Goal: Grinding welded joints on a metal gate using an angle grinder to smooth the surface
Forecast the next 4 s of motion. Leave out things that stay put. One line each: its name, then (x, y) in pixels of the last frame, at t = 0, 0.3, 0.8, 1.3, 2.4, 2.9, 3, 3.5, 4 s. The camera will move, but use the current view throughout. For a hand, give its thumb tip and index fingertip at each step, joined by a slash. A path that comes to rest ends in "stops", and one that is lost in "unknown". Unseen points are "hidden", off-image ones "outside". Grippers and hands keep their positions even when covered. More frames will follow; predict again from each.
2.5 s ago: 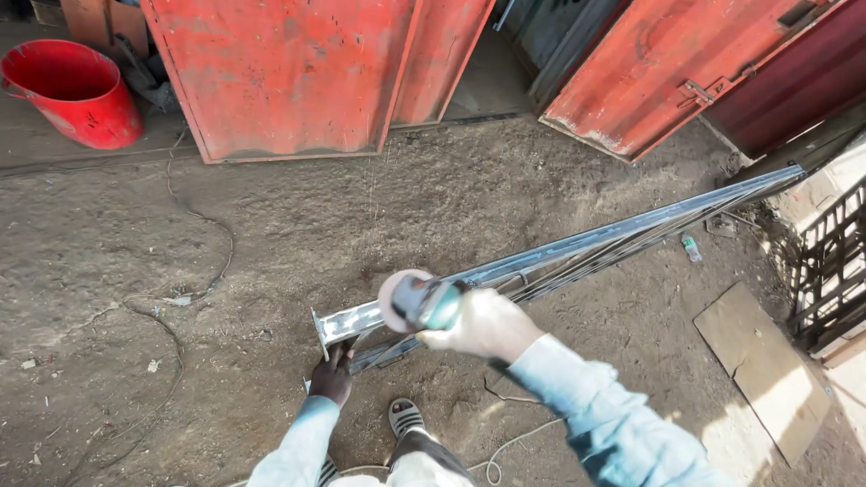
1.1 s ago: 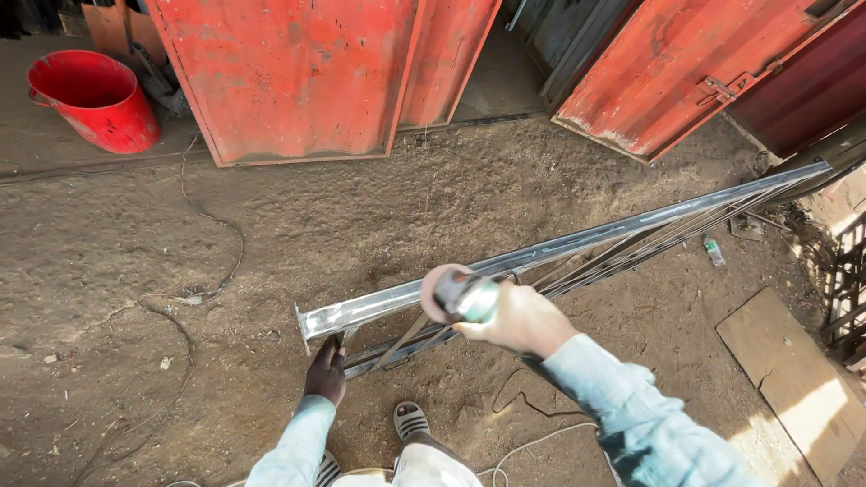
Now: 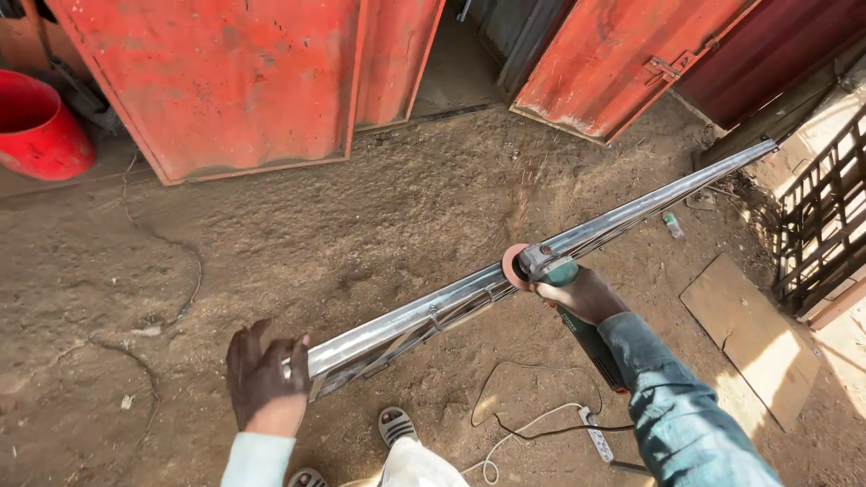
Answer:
green angle grinder: (563, 281) (609, 270) (513, 367) (440, 373) (315, 350) (294, 360) (293, 359) (266, 341) (266, 342)
metal gate with bars: (534, 271) (537, 260) (526, 252) (509, 243) (465, 217) (470, 237) (474, 237) (480, 246) (482, 246)
left hand: (302, 347)/(298, 352) (305, 329)/(292, 361) (299, 308)/(297, 308) (287, 277)/(286, 272) (266, 233)/(276, 220) (243, 206)/(252, 210) (230, 198)/(250, 205) (210, 183)/(238, 197) (211, 183)/(241, 198)
right hand: (534, 291)/(540, 291) (585, 272)/(599, 278) (489, 366)/(498, 362) (420, 376)/(429, 381) (281, 346)/(314, 337) (258, 353)/(308, 344) (257, 353)/(305, 342) (229, 335)/(293, 319) (232, 338)/(296, 326)

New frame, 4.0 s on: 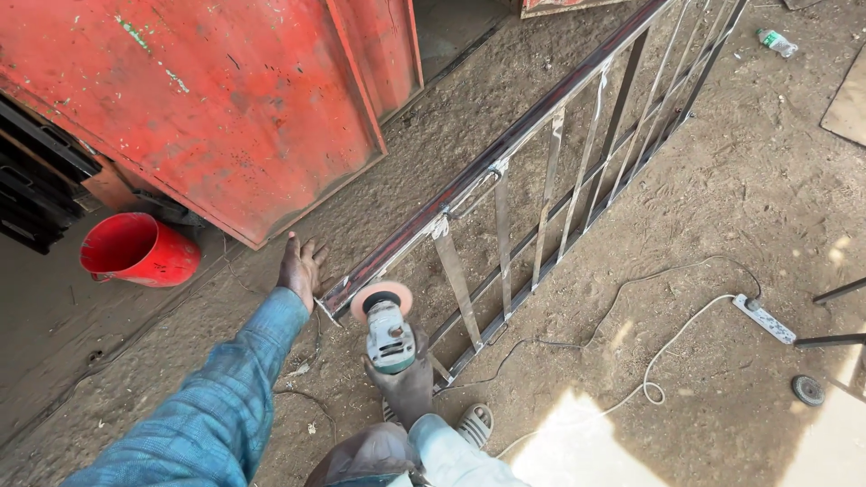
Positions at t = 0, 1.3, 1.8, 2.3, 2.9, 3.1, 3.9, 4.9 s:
green angle grinder: (392, 353) (446, 306) (453, 301) (463, 324) (428, 423) (411, 462) outside outside
metal gate with bars: (558, 179) (569, 158) (572, 155) (560, 159) (488, 203) (520, 224) (566, 270) (568, 243)
left hand: (287, 235)/(316, 235) (310, 234)/(326, 237) (322, 238)/(336, 240) (353, 259)/(360, 252) (414, 300)/(434, 255) (454, 336)/(458, 331) (517, 399)/(515, 383) (508, 379)/(504, 356)
right hand: (363, 360)/(411, 329) (429, 293)/(434, 297) (429, 282)/(437, 288) (434, 306)/(444, 314) (418, 403)/(442, 419) (414, 442)/(412, 449) outside/(400, 483) (346, 464)/(356, 467)

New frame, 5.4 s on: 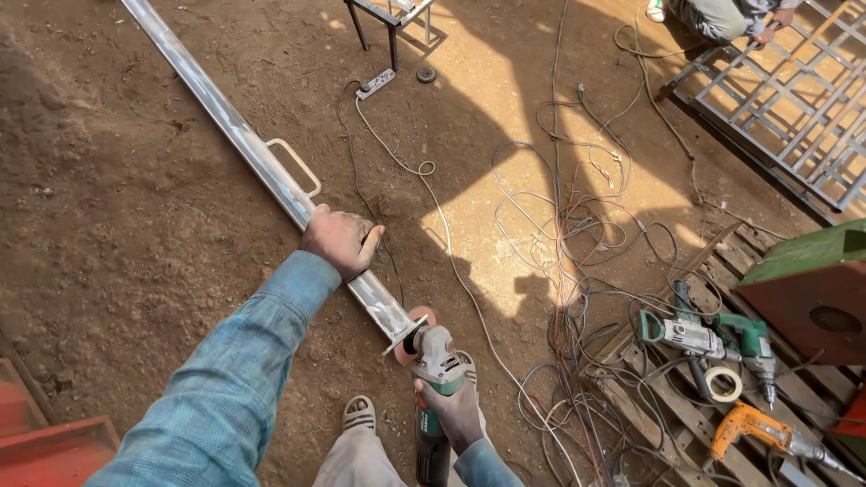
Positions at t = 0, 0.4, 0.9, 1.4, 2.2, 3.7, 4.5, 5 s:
green angle grinder: (438, 387) (397, 391) (383, 405) (353, 412) (375, 397) stops
metal gate with bars: (244, 142) (197, 138) (194, 132) (183, 147) (262, 170) (304, 205) (314, 204) (317, 202)
left hand: (382, 228)/(365, 238) (380, 231)/(366, 235) (356, 245)/(333, 272) (328, 261)/(304, 284) (345, 246)/(315, 273) stops
right hand: (415, 381)/(428, 386) (381, 367)/(387, 378) (365, 384)/(372, 388) (339, 393)/(345, 402) (363, 378)/(365, 384) (364, 375)/(366, 384) (376, 373)/(377, 376) (374, 373)/(374, 381)

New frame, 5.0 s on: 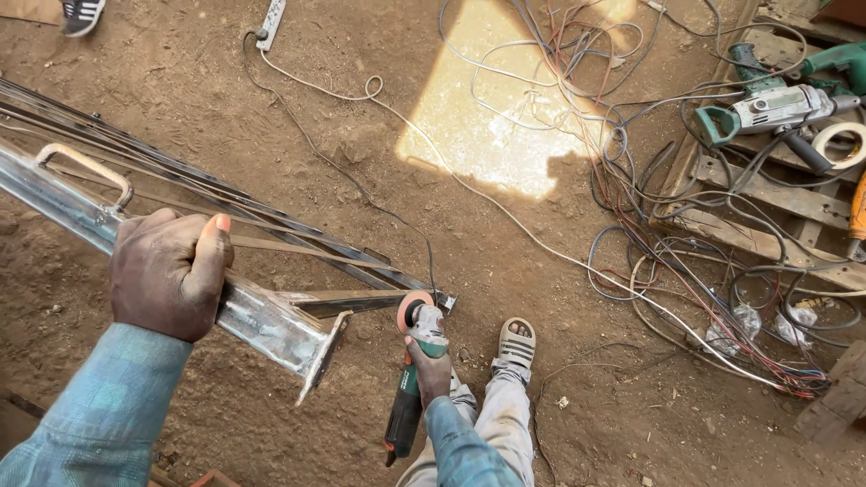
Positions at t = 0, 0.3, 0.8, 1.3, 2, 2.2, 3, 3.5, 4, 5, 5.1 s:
green angle grinder: (419, 363) (398, 372) (374, 400) (447, 365) (362, 298) (301, 268) (309, 203) (322, 196) (313, 193) (323, 216) (324, 217)
metal gate with bars: (122, 176) (78, 179) (78, 177) (58, 207) outside outside outside outside (45, 132) (27, 134) (31, 145)
left hand: (219, 224)/(210, 273) (224, 215)/(208, 268) (227, 214)/(216, 265) (206, 275)/(201, 321) (102, 417)/(29, 346) (102, 423)/outside (66, 315)/(60, 303) (85, 263)/(54, 302) (46, 228)/(77, 239) (85, 221)/(17, 219) (88, 232)/(20, 233)
right hand: (407, 338)/(412, 345) (367, 366)/(382, 349) (324, 408)/(340, 367) (414, 364)/(426, 365) (322, 333)/(344, 317) (271, 306)/(292, 293) (296, 235)/(313, 230) (309, 229)/(317, 214) (297, 223)/(301, 219) (306, 247)/(330, 236) (307, 246)/(327, 241)

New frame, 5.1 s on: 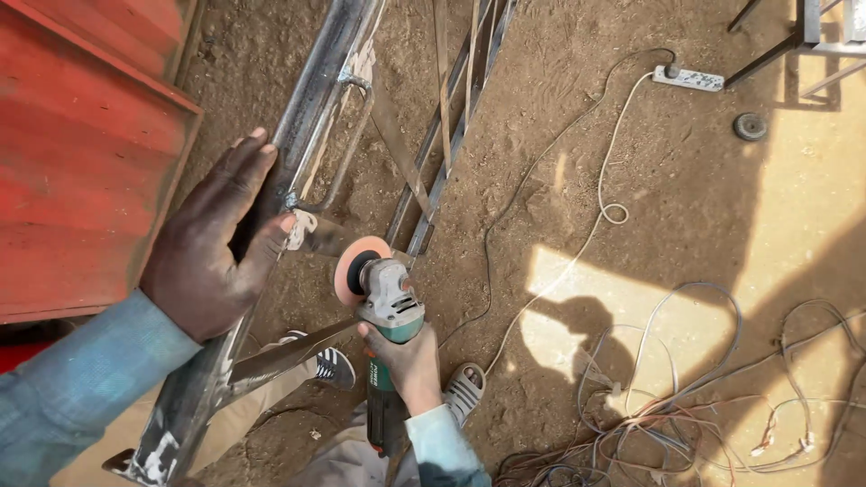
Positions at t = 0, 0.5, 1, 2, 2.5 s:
green angle grinder: (395, 329) (391, 343) (384, 345) (378, 342) (323, 312)
metal gate with bars: (382, 115) (371, 105) (363, 95) (335, 94) (303, 113)
left hand: (286, 219)/(271, 147) (293, 220)/(268, 148) (284, 220)/(262, 145) (255, 207)/(232, 137) (232, 200)/(210, 132)
right hand: (358, 325)/(372, 331) (364, 338)/(377, 328) (352, 337)/(365, 322) (348, 340)/(359, 328) (290, 312)/(301, 308)

